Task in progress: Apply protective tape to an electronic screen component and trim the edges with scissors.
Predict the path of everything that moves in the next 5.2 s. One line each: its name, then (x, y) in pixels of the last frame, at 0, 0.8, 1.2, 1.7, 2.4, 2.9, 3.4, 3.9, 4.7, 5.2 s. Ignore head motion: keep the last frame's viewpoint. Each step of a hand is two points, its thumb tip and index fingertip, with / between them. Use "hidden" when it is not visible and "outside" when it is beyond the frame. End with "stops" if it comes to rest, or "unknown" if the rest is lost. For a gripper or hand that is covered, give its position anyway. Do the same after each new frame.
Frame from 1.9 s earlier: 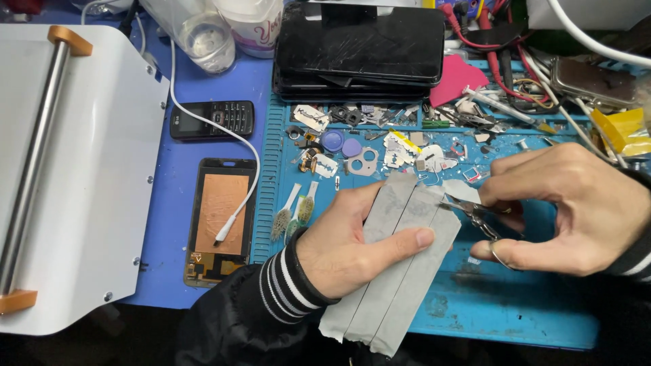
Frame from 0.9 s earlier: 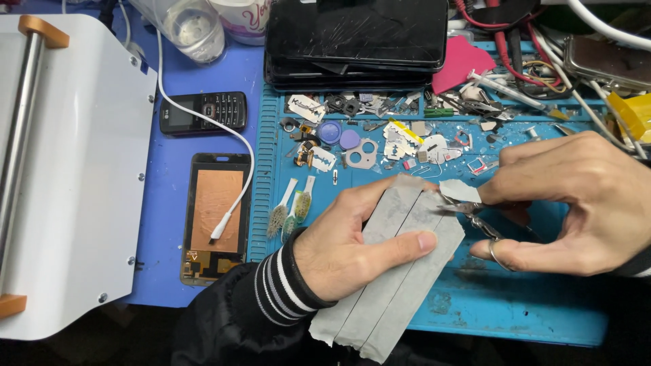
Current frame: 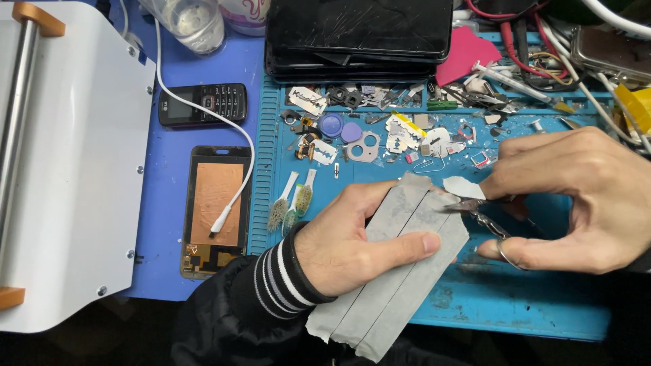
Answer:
phone screen covered in grey tape: (390, 268) (388, 268) (386, 270) (389, 277) (388, 281) (391, 287) (390, 287) (403, 281) (403, 277) (408, 278)
small metal scissors: (480, 216) (480, 217) (486, 214) (472, 219) (470, 220) (471, 227) (478, 221) (491, 216) (503, 219) (511, 229)
small scrap of tape: (464, 187) (460, 191) (455, 191) (450, 191) (449, 192) (445, 195) (445, 191) (468, 187) (462, 190) (470, 199)
left hand: (429, 245)/(442, 212) (429, 246)/(439, 220) (429, 247)/(448, 220) (430, 253)/(437, 234) (428, 260)/(434, 245) (434, 268)/(435, 256) (431, 259)/(442, 237) (422, 257)/(449, 225) (419, 260)/(447, 222) (423, 264)/(451, 234)
right hand: (497, 253)/(495, 216) (498, 254)/(486, 219) (499, 242)/(478, 217) (490, 253)/(475, 214) (488, 256)/(472, 219) (490, 261)/(469, 223) (495, 251)/(471, 224) (508, 252)/(488, 224) (521, 259)/(504, 237) (531, 271)/(506, 249)

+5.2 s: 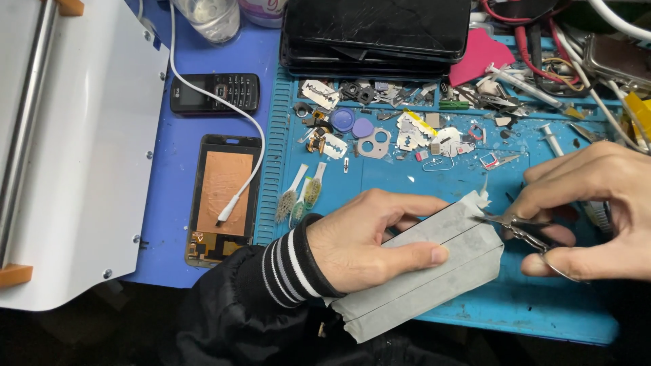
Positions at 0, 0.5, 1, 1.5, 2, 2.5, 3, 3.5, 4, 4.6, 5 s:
phone screen covered in grey tape: (416, 270) (416, 274) (417, 276) (415, 278) (417, 280) (418, 284) (416, 278) (412, 285) (415, 308) stops
small metal scissors: (518, 228) (507, 226) (507, 224) (509, 219) (520, 230) (502, 232) (502, 226) (533, 211) (509, 299) (476, 283) (490, 247)
small scrap of tape: (482, 194) (498, 202) (497, 204) (492, 198) (486, 200) (479, 210) (478, 205) (506, 178) (473, 264) (462, 258) (449, 207)
left hand: (433, 256)/(461, 229) (435, 260)/(464, 234) (436, 260)/(463, 229) (435, 261)/(461, 235) (435, 263)/(463, 237) (437, 271)/(468, 245) (435, 266)/(461, 241) (437, 261)/(438, 242) (457, 226)/(467, 188) (455, 266)/(447, 252) (439, 219)/(434, 193)
right hand: (536, 270)/(511, 247) (523, 268)/(507, 247) (524, 262)/(501, 239) (527, 252)/(502, 230) (541, 269)/(515, 241) (526, 274)/(500, 246) (516, 263)/(495, 244) (527, 244)/(509, 217) (513, 308)/(498, 286) (478, 291)/(493, 272) (499, 255)/(474, 227)

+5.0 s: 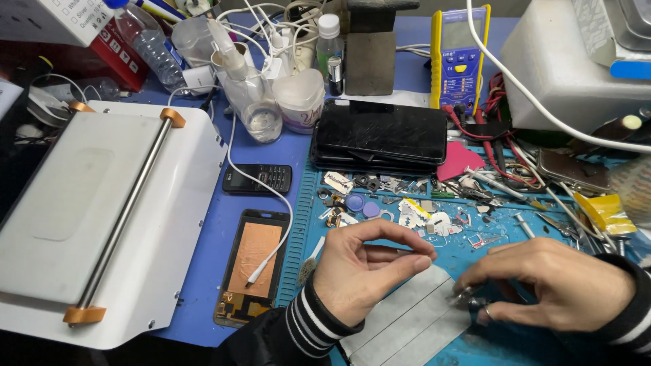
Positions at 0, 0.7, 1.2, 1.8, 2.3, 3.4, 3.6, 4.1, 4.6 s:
small metal scissors: (470, 300) (452, 318) stops
small scrap of tape: (430, 259) (437, 276) (440, 274) (451, 276) (453, 249) (446, 274) (448, 263) (462, 233) (510, 235)
left hand: (424, 268)/(419, 249) (428, 284)/(424, 257) (434, 280)/(430, 264) (431, 281)/(436, 247) (429, 273)/(435, 225) (438, 284)/(433, 276) (436, 283)/(444, 268) (450, 330)/(468, 243) (416, 268)/(431, 265)
right hand: (487, 319)/(462, 294) (472, 307)/(443, 289) (455, 304)/(443, 286) (443, 293)/(448, 266) (465, 268)/(463, 244) (463, 286)/(458, 263) (466, 276)/(462, 251) (482, 253)/(476, 230) (537, 263)/(512, 219)

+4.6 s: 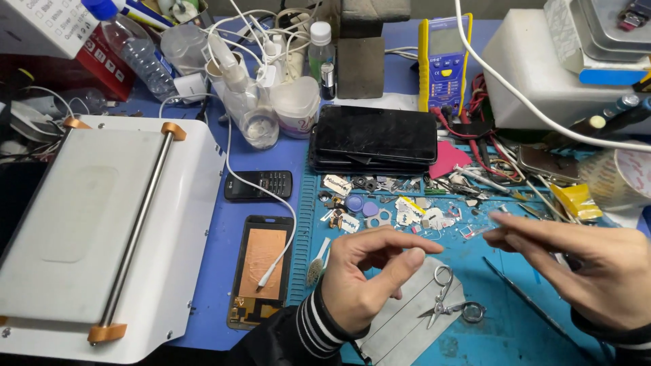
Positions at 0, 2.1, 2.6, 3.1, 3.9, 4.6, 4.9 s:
phone screen covered in grey tape: (407, 316) (407, 316) (407, 316) (407, 316) (425, 323) (432, 281) (433, 262)
small metal scissors: (447, 304) (447, 304) (447, 304) (447, 304) (485, 309) (483, 281) (492, 252)
left hand: (420, 258)/(433, 255) (370, 306)/(376, 291) (435, 362)/(405, 276) (435, 353)/(410, 272) (386, 337)/(395, 271) (442, 276)/(431, 202) (442, 257)/(428, 194)

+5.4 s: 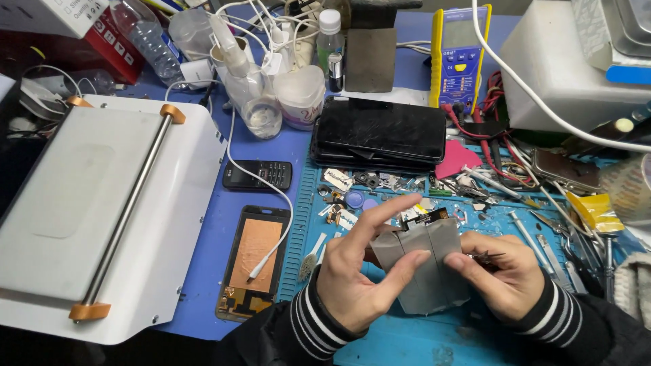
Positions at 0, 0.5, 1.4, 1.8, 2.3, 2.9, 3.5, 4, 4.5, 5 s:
phone screen covered in grey tape: (423, 264) (424, 265) (433, 257) (428, 259) (427, 264) (425, 266) (421, 259) (424, 255) (427, 278) (432, 273)
small metal scissors: (484, 259) (483, 257) (493, 243) (489, 242) (484, 246) (482, 251) (484, 248) (481, 250) (484, 273) (483, 262)
left hand: (421, 261)/(409, 196) (420, 261)/(407, 198) (403, 245)/(377, 182) (410, 253)/(390, 188) (404, 245)/(403, 212) (406, 241)/(406, 214) (407, 247)/(404, 219) (400, 237)/(397, 223) (400, 238)/(393, 232) (400, 237)/(395, 220)
right hand: (452, 261)/(448, 267) (453, 260)/(445, 264) (462, 243)/(454, 252) (463, 243)/(455, 252) (459, 249)/(450, 258) (457, 253)/(445, 259) (459, 253)/(448, 253) (453, 252)/(446, 247) (450, 271)/(451, 282) (454, 259)/(450, 271)

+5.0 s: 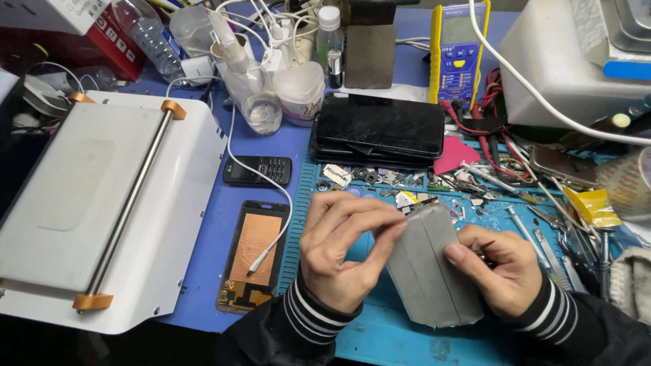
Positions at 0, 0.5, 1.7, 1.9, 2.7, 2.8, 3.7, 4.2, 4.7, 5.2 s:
phone screen covered in grey tape: (431, 264) (435, 256) (443, 274) (447, 273) (442, 267) (437, 265) (439, 258) (431, 263) (421, 267) (400, 278)
small metal scissors: (482, 253) (487, 239) (483, 240) (484, 241) (487, 241) (482, 242) (492, 238) (482, 243) (471, 246) (448, 261)
left hand: (400, 229)/(395, 212) (388, 214)/(387, 199) (388, 218)/(393, 211) (388, 219)/(394, 211) (391, 222)/(385, 211) (395, 223)/(382, 200) (400, 231)/(397, 204) (399, 235)/(390, 230) (402, 241)/(387, 198) (407, 239)/(420, 217)
right hand: (454, 251)/(450, 263) (464, 242)/(461, 253) (459, 244)/(466, 265) (461, 244)/(469, 264) (460, 244)/(464, 263) (459, 244)/(460, 261) (469, 240)/(469, 254) (460, 247)/(453, 254) (453, 253)/(445, 257) (433, 273)/(418, 261)

